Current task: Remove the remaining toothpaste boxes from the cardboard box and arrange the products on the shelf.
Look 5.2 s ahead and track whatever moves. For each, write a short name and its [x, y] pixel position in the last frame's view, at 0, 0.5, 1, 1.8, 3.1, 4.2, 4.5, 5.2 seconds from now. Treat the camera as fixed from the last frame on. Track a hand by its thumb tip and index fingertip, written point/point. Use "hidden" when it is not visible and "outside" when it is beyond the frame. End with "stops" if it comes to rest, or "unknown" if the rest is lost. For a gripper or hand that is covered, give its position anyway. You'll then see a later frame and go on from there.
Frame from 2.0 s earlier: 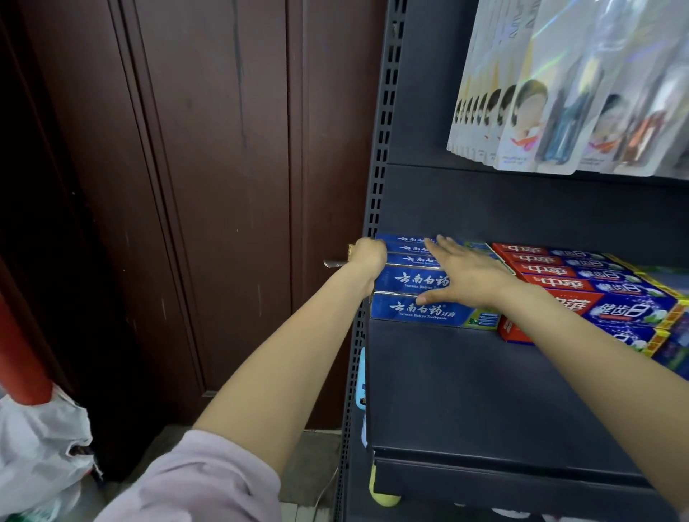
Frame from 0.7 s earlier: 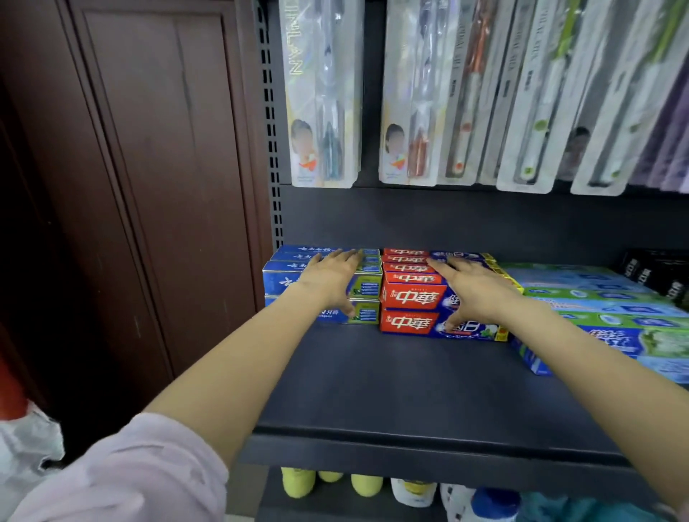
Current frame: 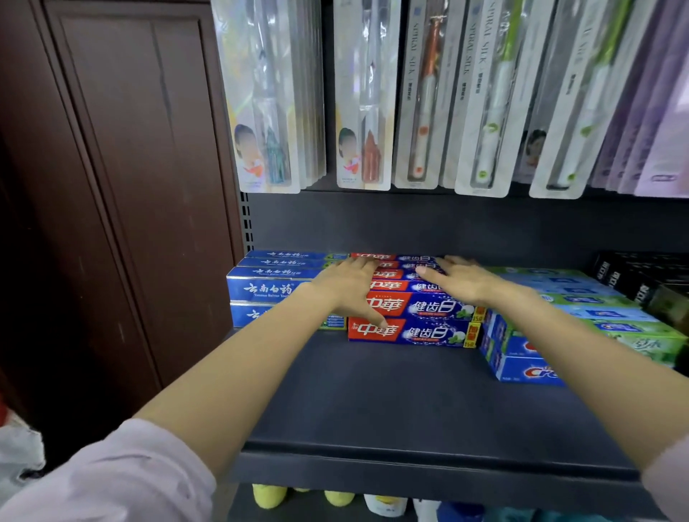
stack of blue-green Crest toothpaste boxes: [576, 323] [576, 323] [539, 322] [509, 320] [509, 322] [511, 320] [513, 319] [520, 322]
left hand: [386, 323]/[379, 259] [384, 321]/[377, 258] [502, 329]/[493, 279] [525, 360]/[512, 288] [455, 268]/[444, 257] [583, 365]/[564, 290] [573, 365]/[558, 292] [573, 369]/[555, 300]
right hand: [414, 267]/[431, 254] [450, 334]/[432, 259] [570, 371]/[571, 286] [573, 293]/[569, 276] [532, 278]/[530, 266] [629, 323]/[623, 302] [628, 335]/[645, 309] outside/[657, 345]

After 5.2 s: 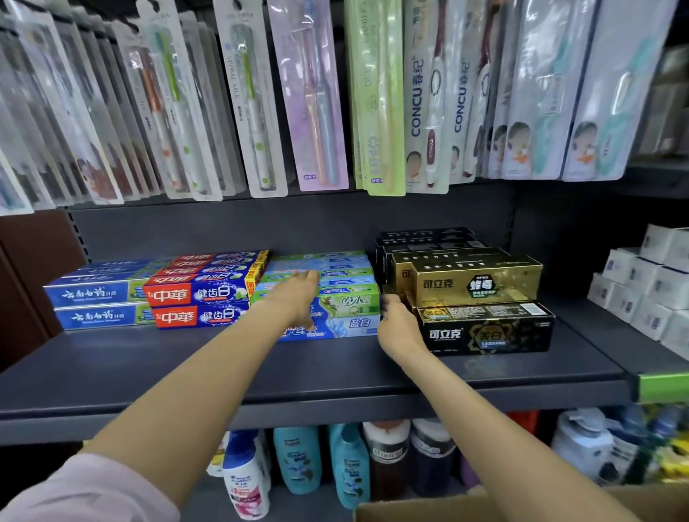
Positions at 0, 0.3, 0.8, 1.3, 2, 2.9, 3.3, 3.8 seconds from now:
stack of black and gold toothpaste boxes: [468, 291] [468, 291] [468, 291] [468, 291] [468, 291] [469, 293] [448, 290] [434, 293]
left hand: [314, 328]/[313, 276] [337, 328]/[340, 271] [333, 334]/[335, 268] [336, 333]/[337, 265] [340, 324]/[327, 262] [365, 268]/[367, 253] [493, 307]/[466, 251] [470, 334]/[455, 255]
right hand: [388, 324]/[381, 302] [393, 324]/[395, 300] [375, 325]/[360, 298] [372, 325]/[359, 291] [347, 280]/[360, 270] [397, 251]/[388, 240] [501, 279]/[541, 234] [494, 333]/[509, 291]

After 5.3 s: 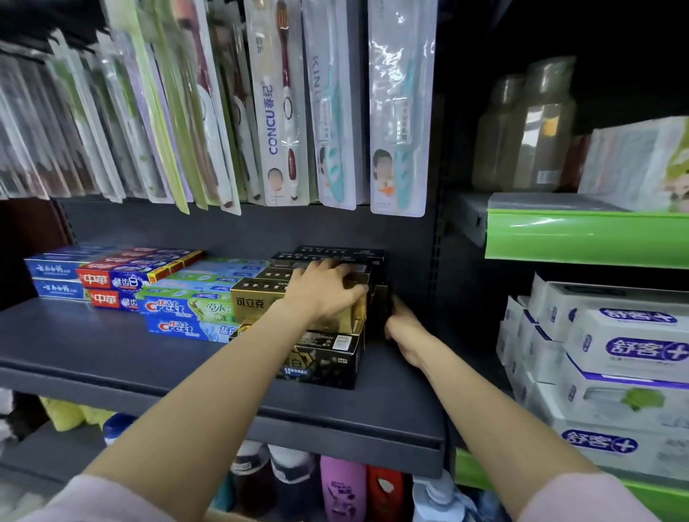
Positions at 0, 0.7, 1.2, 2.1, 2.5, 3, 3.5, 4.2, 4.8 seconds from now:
stack of black and gold toothpaste boxes: [312, 317] [309, 318] [310, 318] [318, 319] [323, 319] [334, 322] [336, 324] [325, 315] [325, 312]
left hand: [366, 282]/[355, 263] [338, 265]/[332, 254] [327, 262]/[298, 254] [256, 258]/[264, 260] [266, 262]/[275, 267] [275, 265]/[286, 264] [276, 263]/[287, 264] [272, 358]/[276, 268] [267, 354]/[274, 269]
right hand: [383, 320]/[374, 293] [368, 298]/[363, 268] [331, 261]/[348, 251] [304, 273]/[329, 258] [285, 286]/[315, 265] [306, 262]/[336, 251] [307, 263]/[335, 253] [290, 356]/[318, 274] [295, 366]/[315, 274]

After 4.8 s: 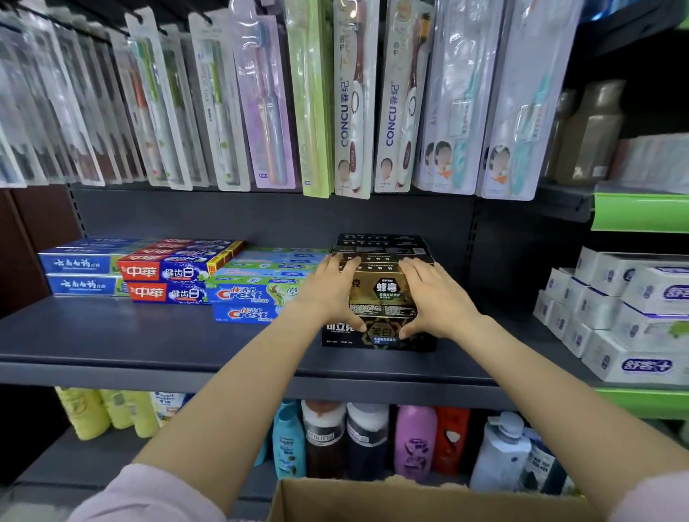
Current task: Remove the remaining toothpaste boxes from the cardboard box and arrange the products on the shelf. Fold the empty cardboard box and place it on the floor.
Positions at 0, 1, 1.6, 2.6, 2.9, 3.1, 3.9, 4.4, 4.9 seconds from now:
brown cardboard box: [420, 504] [420, 504] outside hidden hidden hidden hidden hidden hidden
left hand: [362, 329]/[355, 252] [373, 476]/[367, 473] outside unknown
right hand: [395, 336]/[401, 255] outside/[413, 498] outside unknown

